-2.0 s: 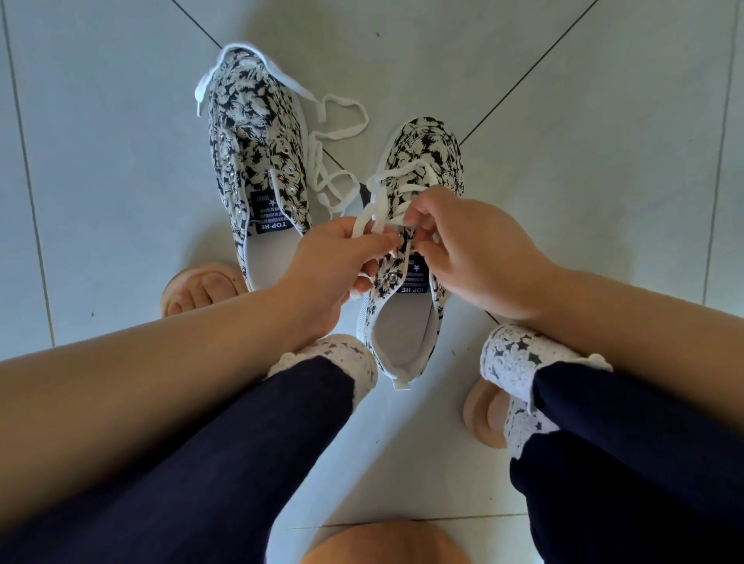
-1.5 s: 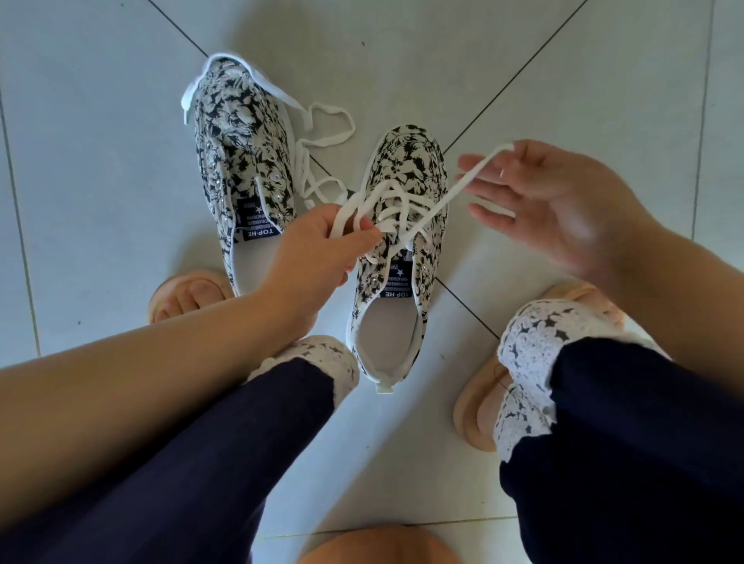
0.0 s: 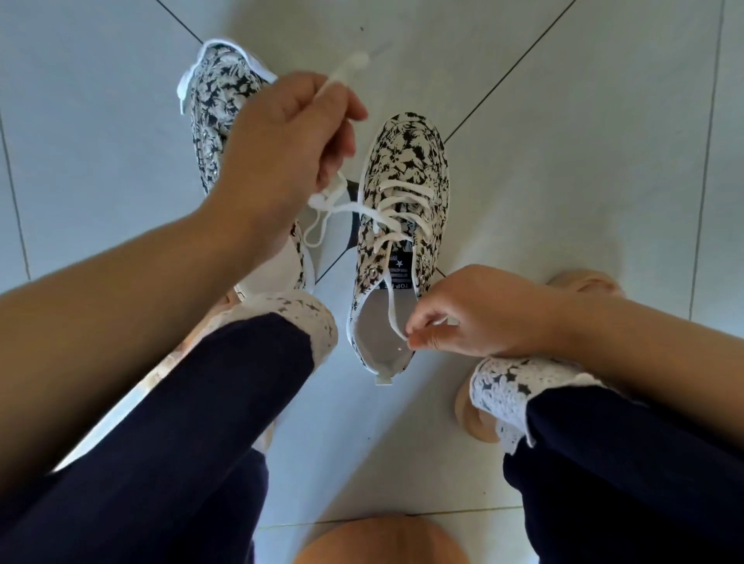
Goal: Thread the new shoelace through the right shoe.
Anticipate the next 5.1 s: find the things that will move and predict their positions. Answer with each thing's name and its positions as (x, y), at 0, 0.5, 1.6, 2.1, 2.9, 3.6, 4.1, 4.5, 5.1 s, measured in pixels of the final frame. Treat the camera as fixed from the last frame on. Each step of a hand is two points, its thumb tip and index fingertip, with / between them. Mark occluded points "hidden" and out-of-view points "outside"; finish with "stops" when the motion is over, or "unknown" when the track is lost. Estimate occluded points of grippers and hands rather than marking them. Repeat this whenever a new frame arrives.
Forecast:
white shoelace: (389, 216) (437, 191) (413, 214) (412, 218) (410, 216) (409, 224) (406, 221) (409, 219) (411, 243)
left hand: (339, 91)/(365, 117) (436, 190)/(441, 218) (406, 249)/(419, 229) (418, 256)/(431, 243) (407, 242)/(413, 262) (352, 166)/(363, 163) (331, 157)/(345, 149) (322, 175)/(337, 165) (400, 240)/(394, 219)
right hand: (398, 347)/(393, 336) (443, 163)/(413, 157) (455, 248)/(425, 230) (430, 264)/(432, 252) (422, 252)/(418, 233) (438, 222)/(438, 223) (425, 217)/(416, 214) (444, 212)/(419, 194) (422, 257)/(422, 254)

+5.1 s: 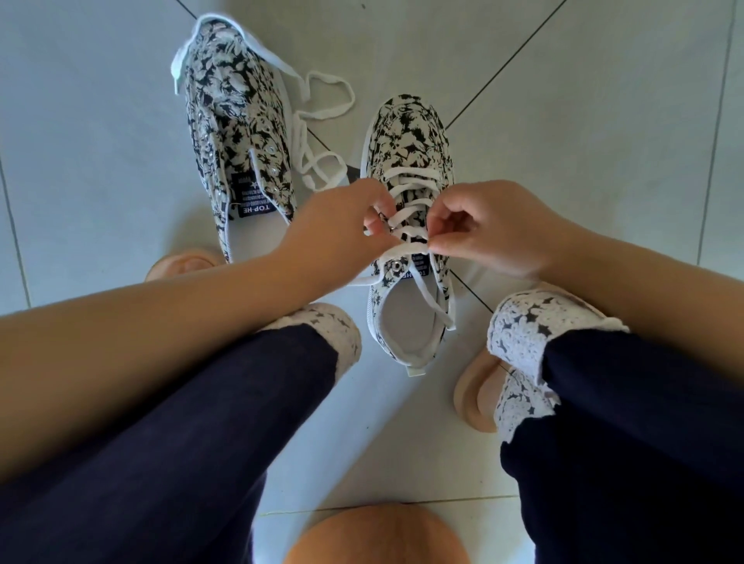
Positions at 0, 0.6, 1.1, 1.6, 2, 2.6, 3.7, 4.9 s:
white shoelace: (412, 230) (399, 234) (387, 235) (391, 236) (397, 232) (396, 229) (397, 230) (402, 230)
left hand: (401, 227)/(395, 205) (346, 182)/(365, 207) (382, 214)/(403, 174) (385, 230)/(384, 238) (385, 253)/(391, 256) (376, 237)/(374, 239) (373, 241)/(372, 245) (386, 248)/(381, 249)
right hand: (423, 244)/(423, 241) (407, 247)/(414, 242) (394, 223)/(393, 218) (395, 240)/(402, 232) (401, 258)/(402, 235) (393, 262)/(405, 239) (389, 259)/(395, 266) (393, 255)/(412, 280)

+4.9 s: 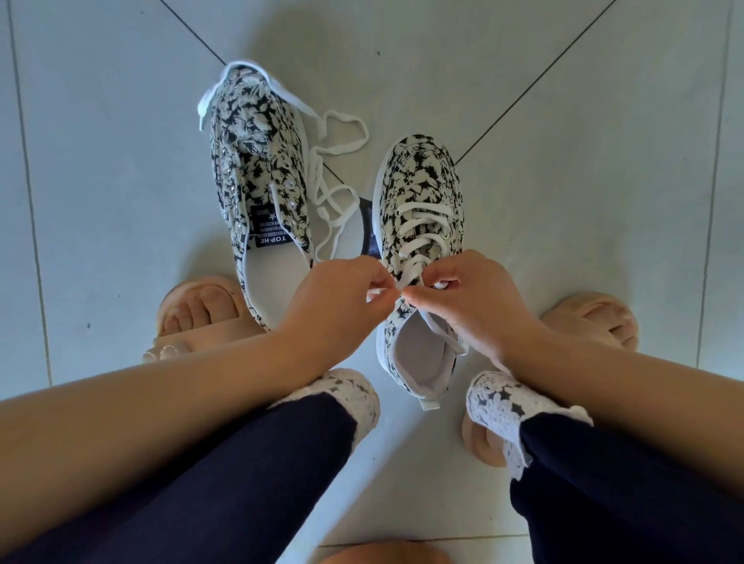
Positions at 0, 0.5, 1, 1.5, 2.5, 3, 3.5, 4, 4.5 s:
white shoelace: (414, 263) (414, 262) (414, 263) (409, 269) (408, 263) (411, 264) (411, 263) (417, 245) (424, 259)
left hand: (398, 280)/(393, 280) (401, 285)/(396, 295) (402, 279)/(392, 278) (396, 283)/(385, 282) (396, 282)/(385, 285) (392, 262)/(385, 262) (397, 288)/(393, 283) (401, 273)/(392, 274) (428, 293)/(419, 254)
right hand: (405, 287)/(424, 311) (402, 290)/(426, 313) (409, 294)/(406, 293) (404, 290)/(410, 280) (401, 292)/(401, 289) (407, 292)/(421, 305) (409, 298)/(408, 299) (414, 304)/(402, 293) (444, 226)/(437, 238)

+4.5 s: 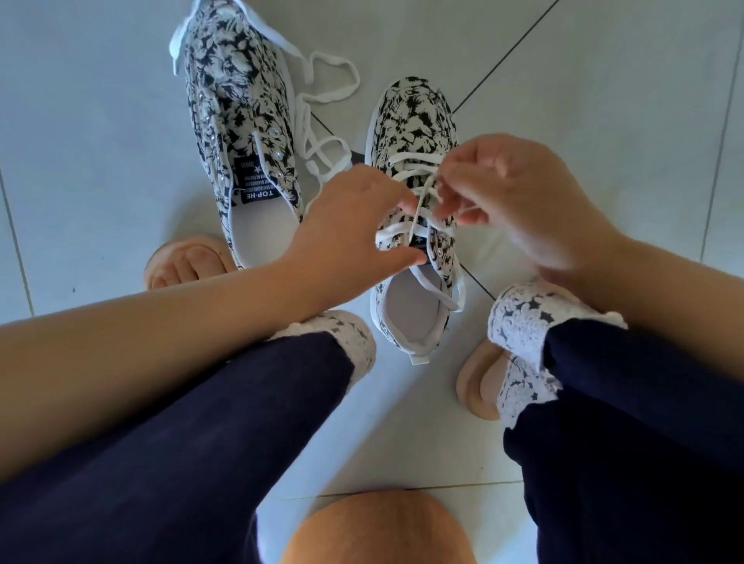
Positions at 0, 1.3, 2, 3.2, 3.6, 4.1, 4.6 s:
white shoelace: (420, 209) (407, 230) (416, 224) (430, 217) stops
left hand: (424, 247)/(414, 207) (376, 295)/(389, 307) (447, 259)/(418, 244) (442, 255)/(435, 265) (435, 256)/(438, 268) (425, 259)/(442, 261) (431, 255)/(450, 261)
right hand: (441, 173)/(433, 186) (433, 344)/(429, 320) (581, 202)/(582, 211) (454, 271)/(456, 243) (443, 255)/(457, 232) (442, 253)/(453, 235) (445, 262)/(452, 247)

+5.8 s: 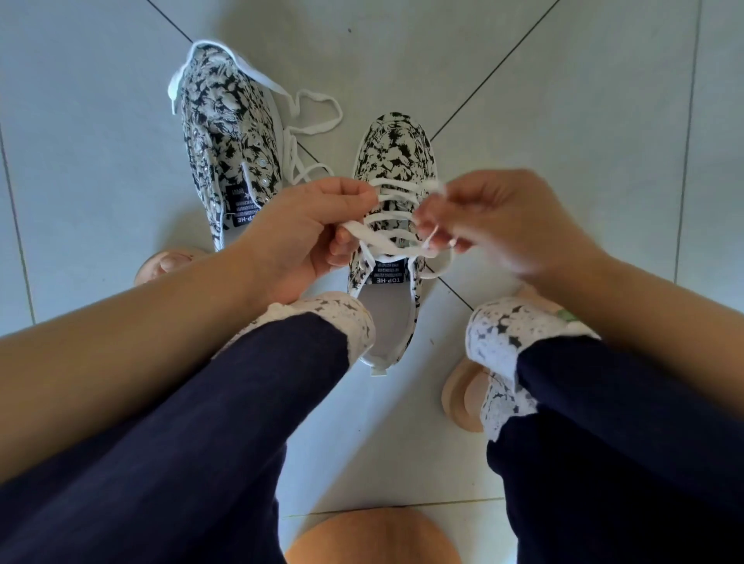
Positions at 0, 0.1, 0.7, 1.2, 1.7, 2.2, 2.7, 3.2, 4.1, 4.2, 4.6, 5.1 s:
white shoelace: (395, 242) (399, 240) (389, 241) (394, 237) (395, 219) (392, 227) (393, 228) (394, 229) (402, 221) stops
left hand: (376, 205)/(380, 210) (373, 200)/(378, 206) (379, 221)/(363, 242) (372, 194)/(371, 196) (380, 190)/(375, 191) (363, 191)/(359, 191) (379, 213)/(374, 207) (384, 216)/(375, 220) (370, 236)/(367, 223) (379, 232)/(381, 216) (351, 213)/(331, 236) (361, 222)/(343, 240)
right hand: (422, 207)/(416, 219) (454, 160)/(438, 171) (404, 238)/(399, 265) (435, 216)/(426, 211) (412, 193)/(411, 197) (444, 191)/(440, 194) (409, 231)/(403, 225) (409, 224)/(411, 225) (458, 225)/(439, 220) (431, 235)/(424, 226) (461, 212)/(461, 216) (459, 219)/(467, 225)

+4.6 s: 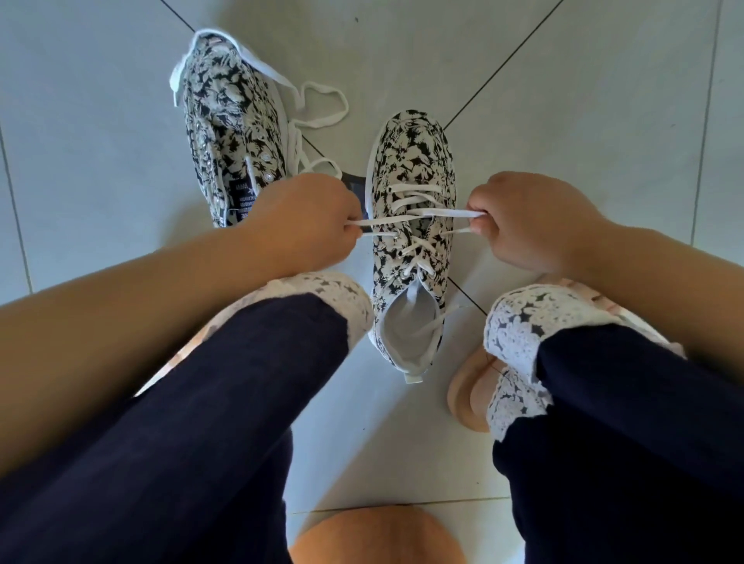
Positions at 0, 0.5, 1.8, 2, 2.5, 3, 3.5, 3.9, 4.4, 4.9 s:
white shoelace: (413, 216) (414, 218) (415, 197) (416, 193) (424, 191) (423, 207) stops
black and white floral sneaker: (410, 242) (410, 242) (413, 225) (413, 218) (414, 209) stops
left hand: (358, 210)/(337, 234) (368, 219)/(350, 237) (418, 273)/(430, 255) (416, 271)/(425, 256) (427, 319)/(408, 313) (419, 253)/(408, 252) (418, 229)/(417, 232) (427, 217)/(416, 207) (403, 215)/(409, 219) (404, 216)/(406, 222)
right hand: (470, 210)/(470, 214) (469, 217)/(477, 223) (445, 277)/(451, 269) (445, 272)/(449, 267) (446, 252)/(459, 252) (431, 249)/(451, 227) (426, 241)/(438, 240) (448, 208)/(446, 219) (433, 210)/(439, 208) (455, 217)/(460, 214)

